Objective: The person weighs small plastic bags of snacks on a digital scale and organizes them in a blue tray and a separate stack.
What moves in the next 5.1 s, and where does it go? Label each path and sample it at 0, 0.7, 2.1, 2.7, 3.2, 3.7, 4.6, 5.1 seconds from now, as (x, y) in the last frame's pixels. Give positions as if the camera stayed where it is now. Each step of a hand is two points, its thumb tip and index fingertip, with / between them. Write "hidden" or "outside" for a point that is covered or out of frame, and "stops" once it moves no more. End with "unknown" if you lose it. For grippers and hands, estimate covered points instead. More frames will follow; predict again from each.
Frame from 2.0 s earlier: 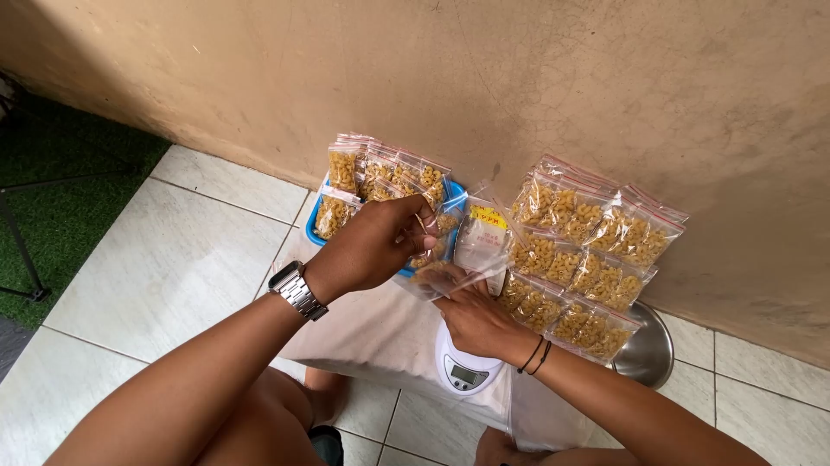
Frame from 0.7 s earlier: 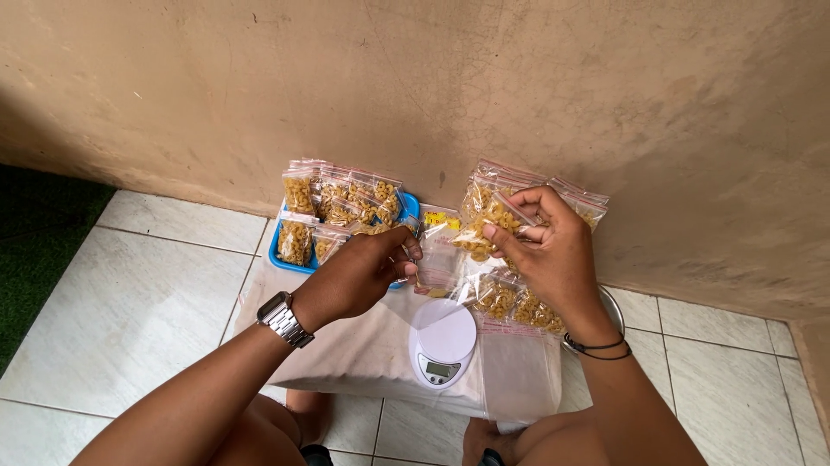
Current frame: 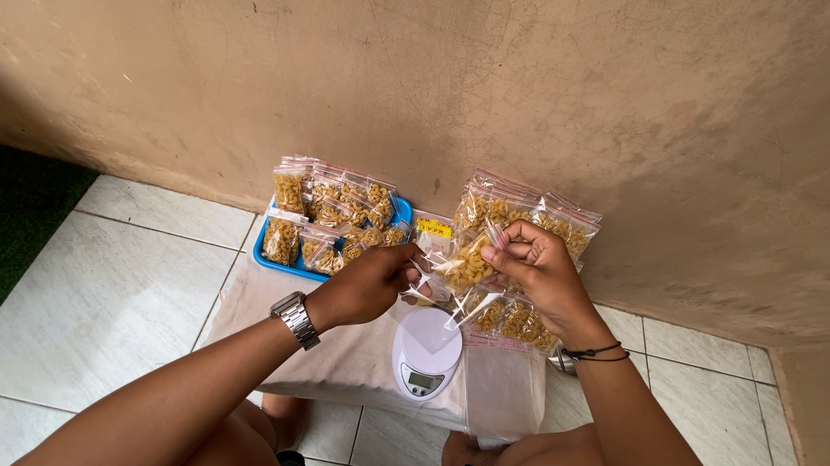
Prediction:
larger clear zip bag: (456, 276) (455, 283) (446, 291) (414, 225) (379, 225) (376, 223) (424, 276) (445, 290)
small macaroni snack packet: (469, 263) (450, 272) (432, 285) (374, 217) (329, 218) (321, 219) (409, 262) (434, 270)
small macaroni snack packet: hidden hidden hidden hidden hidden hidden (516, 270) (484, 286)
left hand: (414, 272)/(428, 277) (442, 291)/(443, 291) (446, 298)/(436, 288) (376, 236)/(377, 247) (344, 231)/(344, 224) (348, 238)/(348, 221) (403, 297)/(406, 243) (431, 290)/(425, 262)
right hand: (485, 253)/(491, 251) (464, 259)/(463, 255) (458, 282)/(443, 261) (485, 244)/(473, 223) (392, 290)/(362, 280) (409, 256)/(399, 238) (521, 273)/(521, 259) (495, 285)/(483, 278)

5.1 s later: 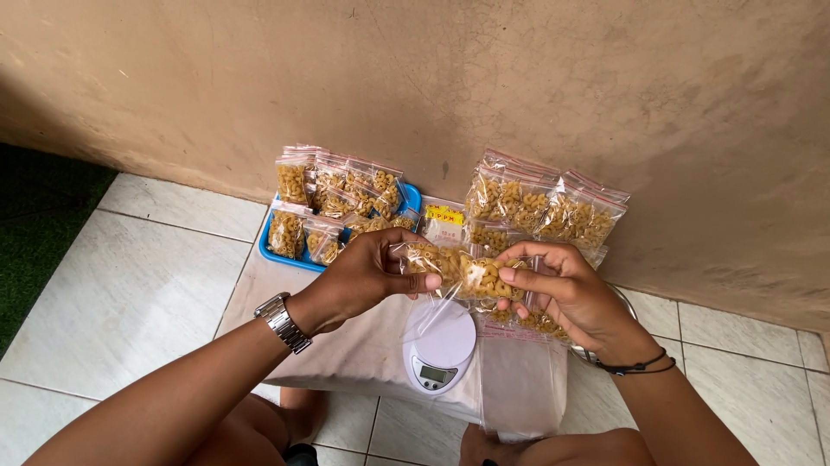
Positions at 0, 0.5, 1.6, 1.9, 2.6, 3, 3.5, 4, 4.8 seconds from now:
larger clear zip bag: (450, 282) (449, 253) (455, 265) (461, 275) (459, 260) stops
small macaroni snack packet: (431, 263) (440, 232) (448, 237) (452, 244) (446, 235) (437, 230) (438, 233) stops
small macaroni snack packet: (493, 277) (503, 253) (485, 273) (472, 280) (446, 263) stops
left hand: (434, 283)/(428, 251) (415, 213)/(437, 211) (441, 241)/(448, 216) (463, 274)/(457, 223) (457, 279)/(444, 220) (456, 276)/(443, 227) (461, 271)/(445, 234) (467, 280)/(458, 247) (458, 276)/(454, 256)
right hand: (504, 275)/(492, 268) (521, 252)/(513, 234) (504, 272)/(490, 252) (479, 286)/(465, 262) (500, 253)/(488, 237) (485, 256)/(476, 234) (477, 253)/(476, 234) (476, 252)/(473, 232) (474, 248)/(468, 238)

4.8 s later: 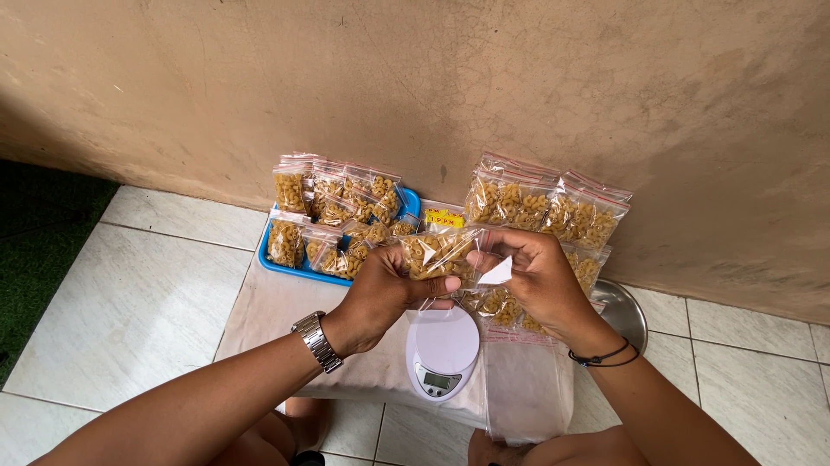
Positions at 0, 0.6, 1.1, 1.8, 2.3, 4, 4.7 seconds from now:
larger clear zip bag: (453, 267) (455, 269) (451, 262) (450, 267) (433, 249) (359, 228) (409, 249)
small macaroni snack packet: (438, 246) (442, 243) (431, 238) (435, 244) (412, 222) (335, 202) (391, 223)
small macaroni snack packet: (444, 268) (459, 281) (464, 274) (441, 269) (421, 246) (344, 230) (399, 259)
left hand: (456, 284)/(452, 263) (450, 266)/(447, 258) (455, 244)/(464, 264) (467, 290)/(455, 272) (437, 261)/(431, 247) (354, 247)/(351, 216) (410, 269)/(392, 248)
right hand: (472, 255)/(466, 245) (473, 253)/(468, 240) (486, 248)/(486, 219) (474, 276)/(471, 262) (523, 221)/(512, 226) (367, 278)/(372, 271) (525, 236)/(543, 219)

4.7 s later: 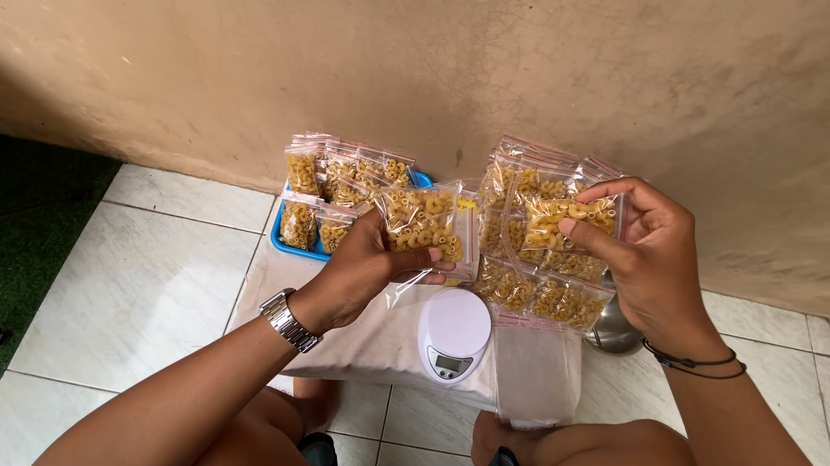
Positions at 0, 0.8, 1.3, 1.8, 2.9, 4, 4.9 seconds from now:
larger clear zip bag: (438, 233) (491, 250) (491, 248) (481, 247) (486, 247) (493, 265) (489, 250)
small macaroni snack packet: (420, 206) (472, 218) (473, 217) (464, 215) (478, 213) (481, 230) (476, 220)
small macaroni snack packet: (428, 242) (478, 258) (471, 255) (464, 246) (471, 238) (478, 260) (473, 249)
small macaroni snack packet: (569, 223) (537, 261) (519, 262) (492, 270) (495, 268) (481, 299) (477, 279)
left hand: (440, 252)/(420, 231) (494, 243)/(486, 240) (494, 222)/(489, 234) (488, 218)/(481, 234) (478, 243)/(483, 224) (484, 230)/(488, 237) (498, 281)/(489, 230)
right hand: (557, 222)/(577, 205) (551, 253)/(541, 240) (545, 253)/(532, 230) (508, 259)/(502, 240) (515, 260)/(513, 251) (502, 294)/(486, 287) (527, 256)/(504, 227)

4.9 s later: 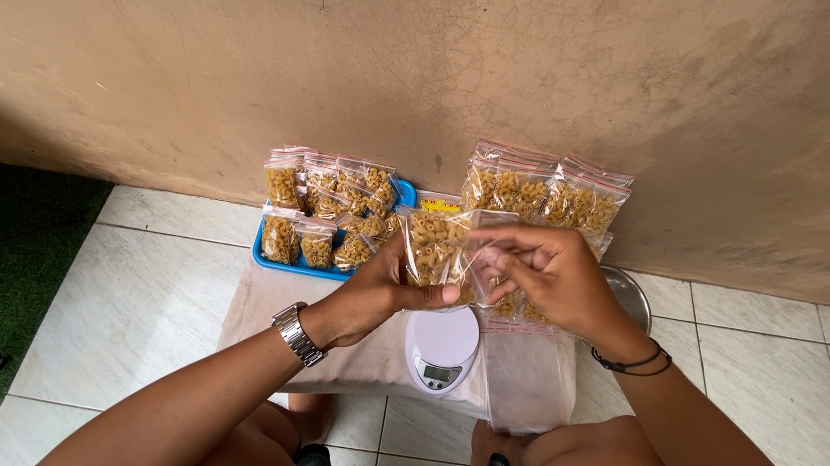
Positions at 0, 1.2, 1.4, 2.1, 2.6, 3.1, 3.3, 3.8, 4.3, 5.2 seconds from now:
larger clear zip bag: (454, 259) (453, 257) (458, 260) (452, 263) (454, 263) (441, 229) (443, 224) (458, 245) (446, 251) (477, 275)
small macaroni snack packet: (438, 229) (445, 225) (450, 233) (439, 233) (441, 235) (415, 213) (413, 212) (419, 256) (413, 270) (439, 298)
small macaroni snack packet: (437, 259) (440, 256) (442, 260) (437, 261) (438, 263) (420, 242) (422, 243) (456, 253) (441, 269) (472, 297)
small macaroni snack packet: (442, 290) (447, 289) (448, 292) (444, 296) (446, 297) (443, 264) (453, 260) (495, 259) (476, 260) (508, 296)
left hand: (461, 292)/(456, 238) (467, 272)/(457, 234) (464, 271)/(456, 231) (468, 271)/(465, 252) (471, 274)/(471, 257) (450, 247)/(446, 223) (454, 248)/(451, 217) (456, 277)/(445, 240) (450, 251)/(448, 248) (464, 271)/(482, 254)
right hand: (494, 264)/(469, 235) (495, 234)/(485, 221) (480, 261)/(475, 233) (472, 242)/(474, 223) (494, 230)/(483, 220) (524, 254)/(510, 236) (462, 300)/(454, 241) (491, 272)/(487, 240) (487, 259)/(479, 259) (499, 276)/(482, 265)

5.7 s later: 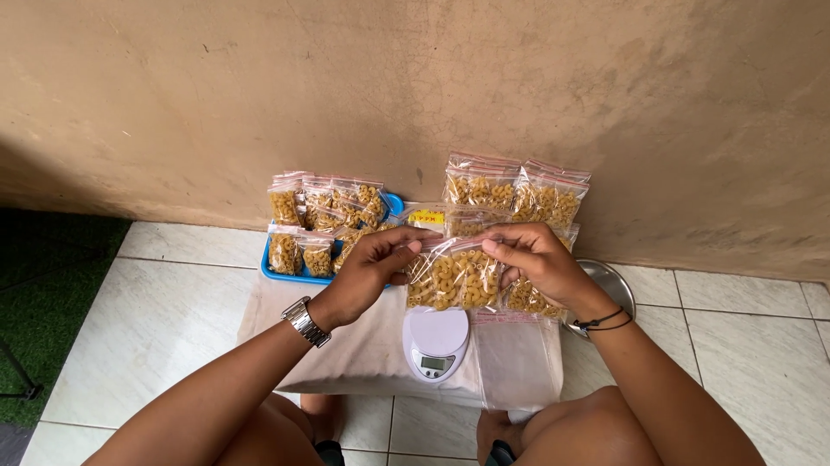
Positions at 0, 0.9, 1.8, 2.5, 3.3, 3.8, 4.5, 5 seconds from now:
larger clear zip bag: (453, 265) (455, 263) (454, 266) (481, 279) (478, 260) (479, 247) stops
left hand: (417, 243)/(439, 235) (408, 252)/(413, 231) (440, 267)/(440, 252) (446, 301)/(437, 257) (442, 306)/(441, 269) stops
right hand: (487, 247)/(470, 241) (496, 252)/(482, 240) (458, 281)/(447, 224) (492, 300)/(475, 270) (500, 274)/(481, 254) (496, 255)/(477, 232) (484, 262)/(466, 230) (489, 271)/(474, 231)

